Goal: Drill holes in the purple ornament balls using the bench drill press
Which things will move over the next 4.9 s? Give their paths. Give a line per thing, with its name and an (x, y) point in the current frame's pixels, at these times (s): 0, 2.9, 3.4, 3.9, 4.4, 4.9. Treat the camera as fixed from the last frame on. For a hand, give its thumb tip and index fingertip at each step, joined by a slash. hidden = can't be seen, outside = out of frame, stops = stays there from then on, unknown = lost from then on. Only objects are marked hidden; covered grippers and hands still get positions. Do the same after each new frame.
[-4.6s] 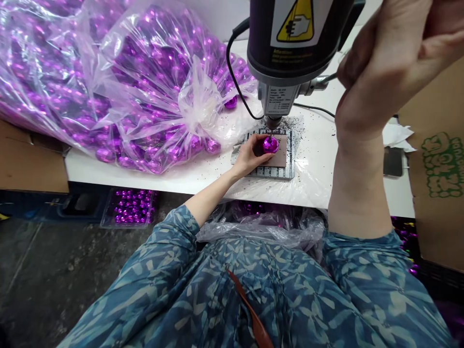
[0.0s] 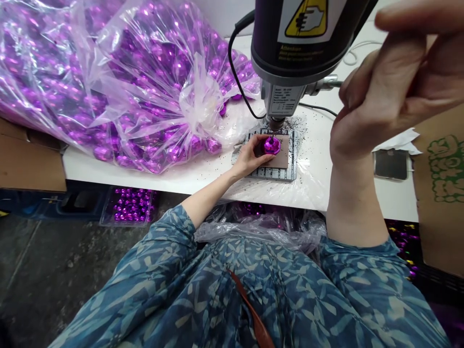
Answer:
drill press feed lever: (336, 84) hidden hidden (340, 72) (342, 74) (341, 76)
purple ornament ball: hidden hidden (237, 126) (249, 139) (264, 140) (272, 146)
left hand: (276, 157)/(270, 138) (233, 115)/(233, 100) (236, 117)/(243, 116) (254, 138)/(254, 127) (268, 148)/(264, 133) (274, 157)/(272, 137)

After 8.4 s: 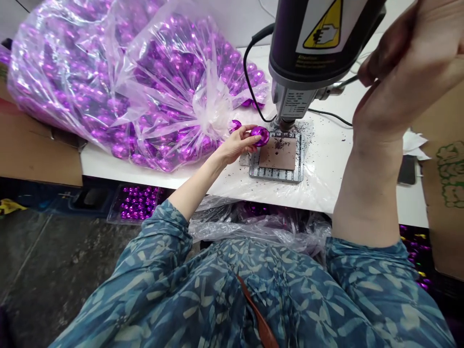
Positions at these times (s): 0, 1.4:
drill press feed lever: (349, 81) (345, 94)
purple ornament ball: (260, 136) (279, 148)
left hand: (262, 137)/(260, 129) (282, 157)/(278, 141)
right hand: outside (401, 69)/(350, 70)

